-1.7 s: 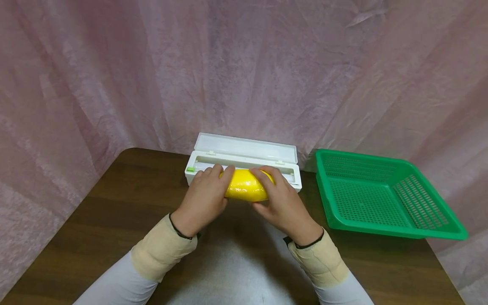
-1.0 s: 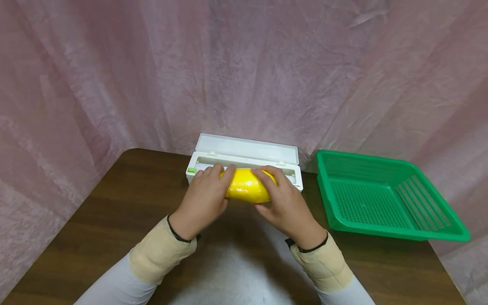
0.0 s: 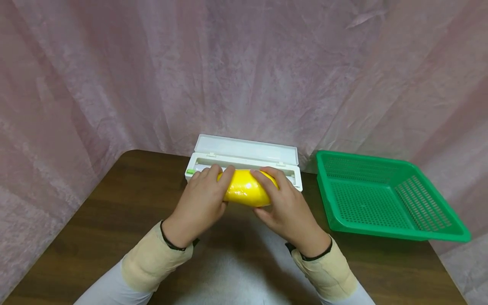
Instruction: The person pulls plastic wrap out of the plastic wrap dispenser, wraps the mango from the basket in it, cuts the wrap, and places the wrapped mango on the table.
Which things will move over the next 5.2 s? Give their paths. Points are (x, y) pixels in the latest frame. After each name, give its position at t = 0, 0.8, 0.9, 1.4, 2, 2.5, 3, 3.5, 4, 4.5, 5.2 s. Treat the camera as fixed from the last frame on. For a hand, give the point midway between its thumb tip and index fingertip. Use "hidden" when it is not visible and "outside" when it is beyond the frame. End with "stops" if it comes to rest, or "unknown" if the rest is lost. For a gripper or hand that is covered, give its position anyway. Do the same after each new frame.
yellow mango: (248, 187) (248, 189) (248, 189) (248, 191) (247, 194) (246, 195) (246, 200) (245, 209) (246, 213) (243, 216) (242, 214)
clear plastic wrap sheet: (247, 183) (247, 184) (247, 185) (246, 186) (245, 188) (245, 188) (245, 190) (244, 193) (245, 194) (242, 192) (242, 189)
left hand: (225, 182) (223, 183) (223, 183) (223, 185) (223, 187) (222, 191) (224, 199) (225, 210) (226, 216) stops
right hand: (250, 190) (250, 191) (249, 191) (249, 194) (249, 196) (248, 197) (248, 202) (248, 211) (250, 214) (244, 219) (244, 216)

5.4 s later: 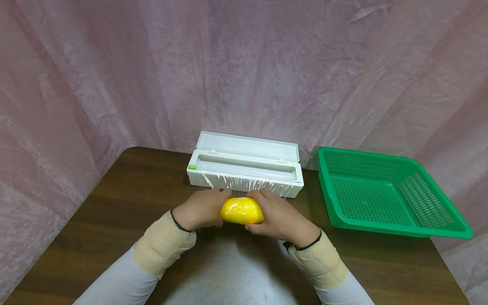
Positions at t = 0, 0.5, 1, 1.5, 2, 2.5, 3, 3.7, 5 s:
yellow mango: (242, 210) (240, 209) (244, 205) (249, 199) (251, 196) (252, 192) (251, 191) (248, 184) (249, 179)
clear plastic wrap sheet: (242, 186) (243, 186) (249, 185) (249, 183) (251, 186) (253, 184) (251, 184) (248, 180) (249, 179)
left hand: (222, 212) (219, 210) (244, 207) (246, 203) (244, 197) (240, 190) (234, 184) (234, 184) (230, 177)
right hand: (245, 213) (244, 210) (247, 206) (248, 199) (252, 193) (254, 188) (255, 185) (258, 183) (261, 180)

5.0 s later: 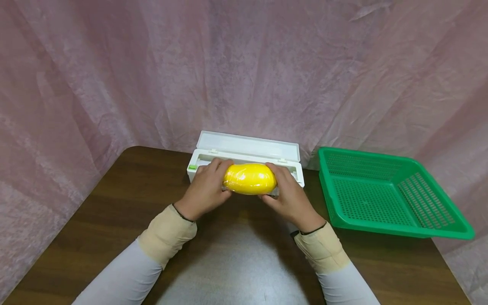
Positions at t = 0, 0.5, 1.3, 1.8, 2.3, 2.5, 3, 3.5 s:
yellow mango: (249, 179) (250, 177) (251, 174) (250, 174) (251, 175) (251, 173) (251, 170) (251, 164)
left hand: (230, 177) (229, 174) (230, 171) (230, 171) (230, 171) (230, 169) (229, 166) (231, 161)

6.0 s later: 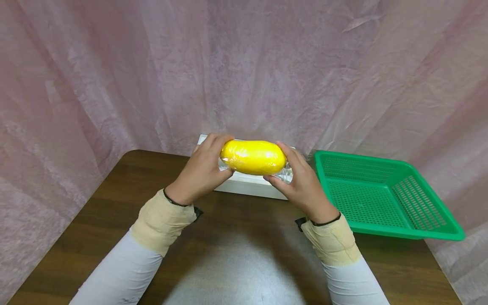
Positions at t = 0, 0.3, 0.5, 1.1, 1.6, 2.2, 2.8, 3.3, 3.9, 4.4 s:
yellow mango: (253, 158) (254, 159) (255, 159) (252, 164) (250, 175) (249, 181) (249, 187) (252, 190) (250, 188) (245, 185)
clear plastic wrap sheet: (253, 168) (254, 169) (255, 169) (253, 172) (251, 179) (251, 183) (251, 187) (254, 189) (254, 186) (245, 181)
left hand: (232, 154) (232, 155) (232, 156) (230, 159) (228, 172) (231, 181) (232, 183) (240, 190) (240, 189) (241, 186)
right hand: (268, 162) (270, 163) (271, 164) (270, 168) (268, 179) (266, 183) (264, 189) (261, 191) (272, 176) (249, 189)

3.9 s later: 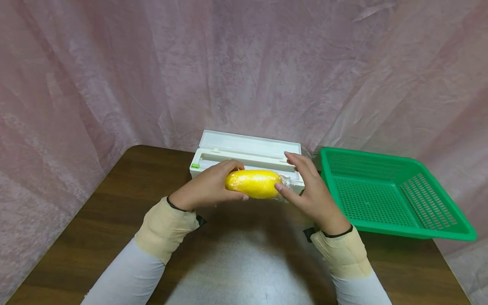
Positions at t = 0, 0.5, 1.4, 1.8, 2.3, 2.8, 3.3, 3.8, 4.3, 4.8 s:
yellow mango: (254, 184) (249, 180) (248, 180) (252, 179) (252, 179) (252, 179) (253, 175) (253, 173) (253, 169) (254, 165)
clear plastic wrap sheet: (258, 181) (249, 177) (247, 177) (254, 178) (253, 177) (252, 178) (253, 175) (253, 175) (255, 174) (256, 171)
left hand: (244, 185) (244, 182) (239, 178) (251, 181) (239, 177) (231, 175) (228, 174) (228, 172) (229, 167) (229, 163)
right hand: (277, 172) (253, 184) (259, 182) (260, 180) (261, 183) (260, 183) (263, 178) (268, 175) (271, 173) (270, 168)

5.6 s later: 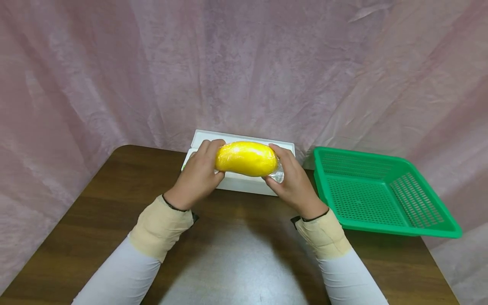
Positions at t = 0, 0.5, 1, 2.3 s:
right hand: (264, 162) (266, 160) (268, 159) (272, 170)

